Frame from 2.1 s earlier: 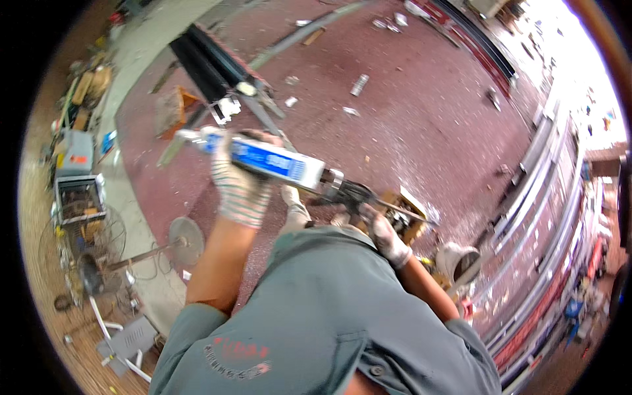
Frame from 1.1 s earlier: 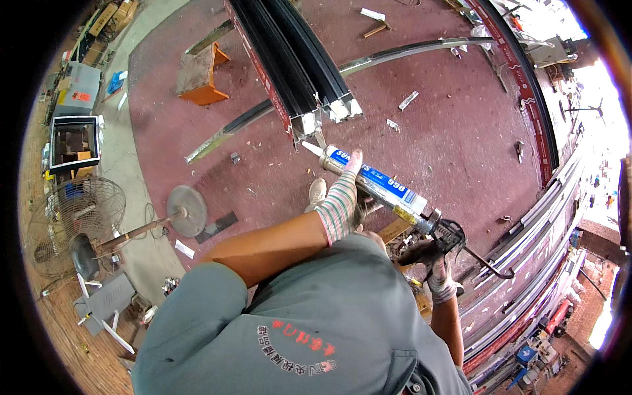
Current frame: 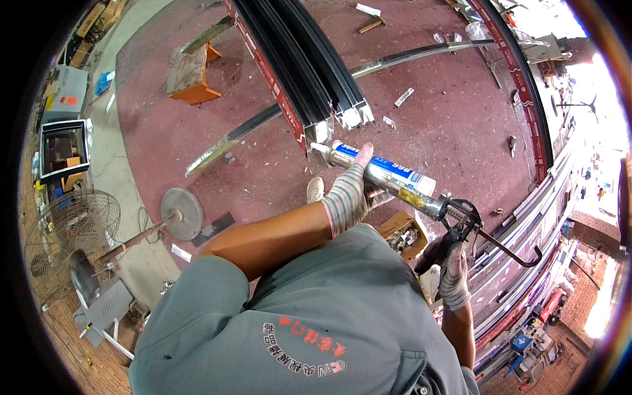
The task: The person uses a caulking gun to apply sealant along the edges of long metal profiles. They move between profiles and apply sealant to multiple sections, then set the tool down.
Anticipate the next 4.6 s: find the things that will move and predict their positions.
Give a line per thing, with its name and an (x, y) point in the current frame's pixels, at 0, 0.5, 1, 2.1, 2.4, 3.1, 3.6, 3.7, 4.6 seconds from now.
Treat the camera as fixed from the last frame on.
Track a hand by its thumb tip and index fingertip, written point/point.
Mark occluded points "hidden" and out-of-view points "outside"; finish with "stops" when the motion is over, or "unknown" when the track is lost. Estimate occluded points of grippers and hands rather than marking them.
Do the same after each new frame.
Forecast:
caulking gun with blue and white cartridge: (409, 189) (410, 187) (410, 187) (408, 194) (408, 199) (412, 196) (410, 197) (410, 197) (411, 207)
left hand: (368, 144)/(376, 165) (367, 143)/(375, 165) (368, 143)/(374, 163) (368, 151)/(373, 169) (363, 156)/(372, 172) (379, 147)/(380, 164) (378, 147)/(378, 164) (378, 148)/(378, 164) (380, 159)/(379, 174)
right hand: (459, 248)/(436, 243) (458, 246)/(439, 242) (463, 247)/(428, 237) (479, 249)/(443, 249) (484, 250)/(446, 247) (445, 257)/(423, 249) (443, 259)/(425, 251) (443, 259)/(424, 251) (435, 268)/(418, 252)

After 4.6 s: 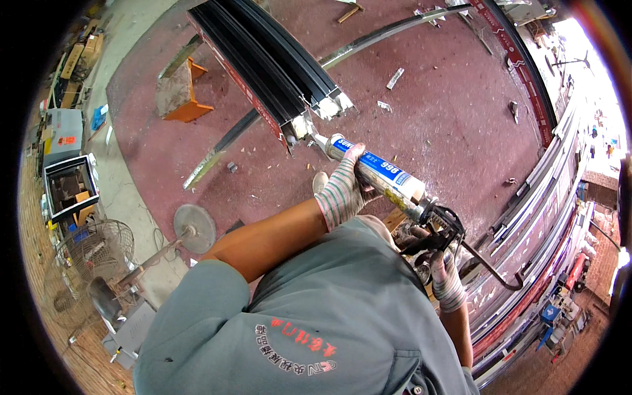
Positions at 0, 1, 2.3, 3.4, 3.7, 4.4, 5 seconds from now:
caulking gun with blue and white cartridge: (403, 189) (356, 210) (374, 212) (378, 195) (379, 198) (502, 217) (542, 198)
left hand: (363, 144)/(368, 159) (353, 151)/(354, 162) (373, 147)/(371, 162) (374, 134)/(373, 152) (375, 136)/(372, 155) (519, 178)/(514, 187) (557, 175)/(550, 177)
right hand: (435, 251)/(418, 235) (345, 281)/(357, 261) (360, 289)/(361, 260) (390, 292)/(372, 278) (393, 293)/(388, 260) (475, 263)/(474, 263) (528, 234)/(531, 231)

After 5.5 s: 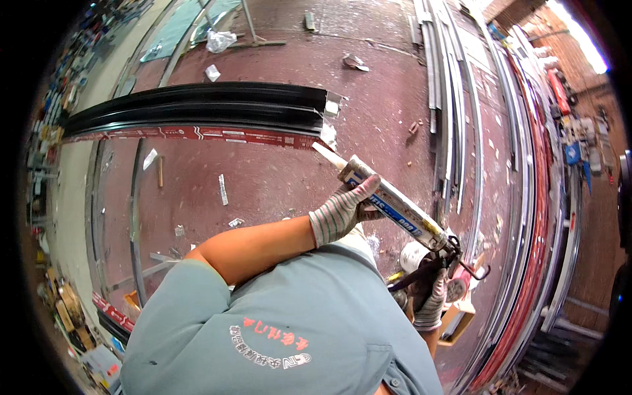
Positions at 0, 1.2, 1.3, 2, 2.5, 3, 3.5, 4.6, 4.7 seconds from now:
caulking gun with blue and white cartridge: (405, 213) (409, 113) (409, 113) (408, 109) (412, 107) (411, 95) (408, 95) (416, 135) (411, 143)
left hand: (372, 175)/(383, 184) (359, 120)/(368, 127) (359, 120)/(368, 126) (356, 120)/(367, 123) (357, 120)/(366, 120) (358, 105)/(366, 107) (356, 108)/(366, 110) (367, 113)/(373, 120) (365, 116)/(371, 124)
right hand: (446, 269)/(426, 262) (464, 106)/(454, 129) (464, 104)/(454, 128) (465, 97)/(455, 124) (466, 98)/(457, 124) (465, 92)/(458, 117) (461, 90)/(454, 115) (453, 170)/(448, 170) (446, 182)/(442, 180)

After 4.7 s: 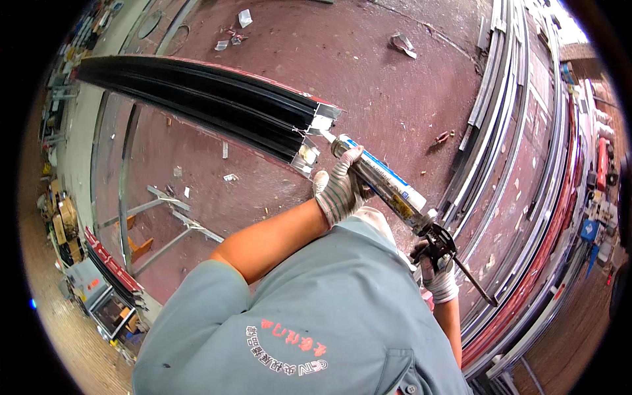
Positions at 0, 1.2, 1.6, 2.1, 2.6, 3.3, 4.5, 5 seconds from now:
caulking gun with blue and white cartridge: (401, 197) (391, 206) (398, 193) (397, 188) (396, 186) (398, 205) stops
left hand: (356, 148)/(366, 154) (359, 151)/(370, 160) (365, 135)/(371, 144) (362, 131)/(371, 138) (360, 128)/(371, 136) (367, 142)/(391, 161) (331, 161)/(342, 159) (329, 163)/(336, 163)
right hand: (420, 256)/(418, 249) (401, 264)/(398, 256) (414, 257)/(404, 243) (412, 254)/(405, 245) (411, 258)/(409, 250) (409, 268)/(424, 244) (454, 234)/(431, 232) (447, 240)/(431, 230)

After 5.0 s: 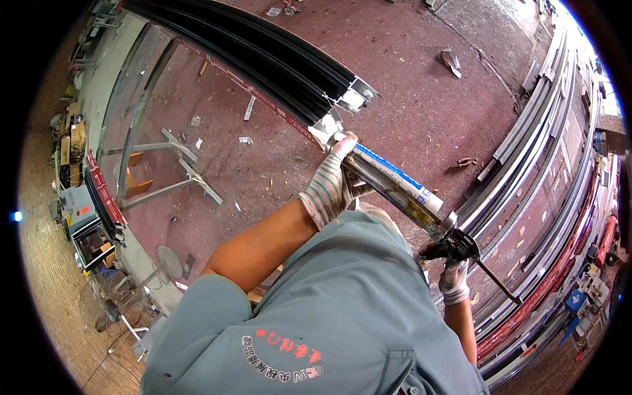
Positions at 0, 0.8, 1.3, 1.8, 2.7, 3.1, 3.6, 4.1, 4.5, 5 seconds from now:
caulking gun with blue and white cartridge: (413, 200) (414, 205) (414, 213) (416, 217) (417, 201) (417, 196) (423, 188) (426, 183) (430, 176) (432, 173)
left hand: (351, 138)/(358, 142) (353, 142)/(357, 145) (356, 152)/(359, 155) (359, 161)/(360, 163) (352, 142)/(360, 143) (350, 133)/(359, 139) (357, 127)/(359, 134) (363, 121)/(367, 133) (371, 118)/(370, 130) (377, 114)/(371, 125)
right hand: (448, 257)/(434, 243) (441, 266)/(435, 249) (452, 277)/(435, 256) (452, 279)/(436, 260) (458, 271)/(447, 241) (459, 266)/(441, 239) (468, 255)/(445, 237) (470, 251)/(447, 234) (477, 240)/(448, 229) (473, 235)/(448, 229)

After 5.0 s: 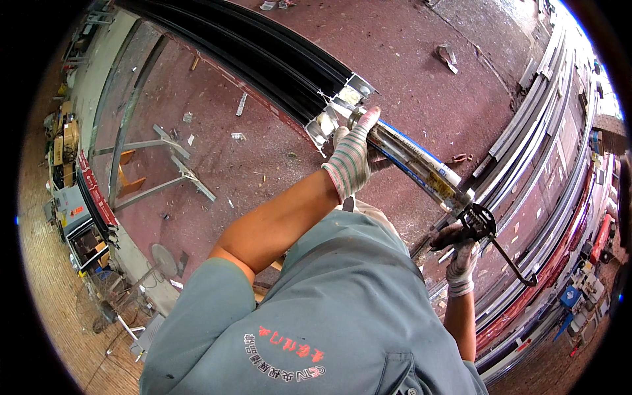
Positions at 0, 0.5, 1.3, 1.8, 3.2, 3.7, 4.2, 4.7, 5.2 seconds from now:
caulking gun with blue and white cartridge: (432, 174) (431, 183) (431, 184) (428, 192) (420, 204) (429, 191) (431, 177) (425, 186) (426, 197)
left hand: (375, 113)/(368, 123) (378, 122)/(377, 137) (377, 124)/(376, 136) (372, 134)/(371, 141) (357, 145)/(361, 145) (371, 131)/(370, 140) (365, 116)/(362, 127) (352, 122)/(361, 135) (366, 122)/(364, 129)
right hand: (472, 238)/(447, 231) (474, 248)/(445, 239) (473, 250)/(447, 239) (464, 255)/(450, 239) (469, 264)/(445, 254) (471, 257)/(450, 247) (477, 245)/(452, 236) (470, 250)/(459, 229) (452, 268)/(456, 245)

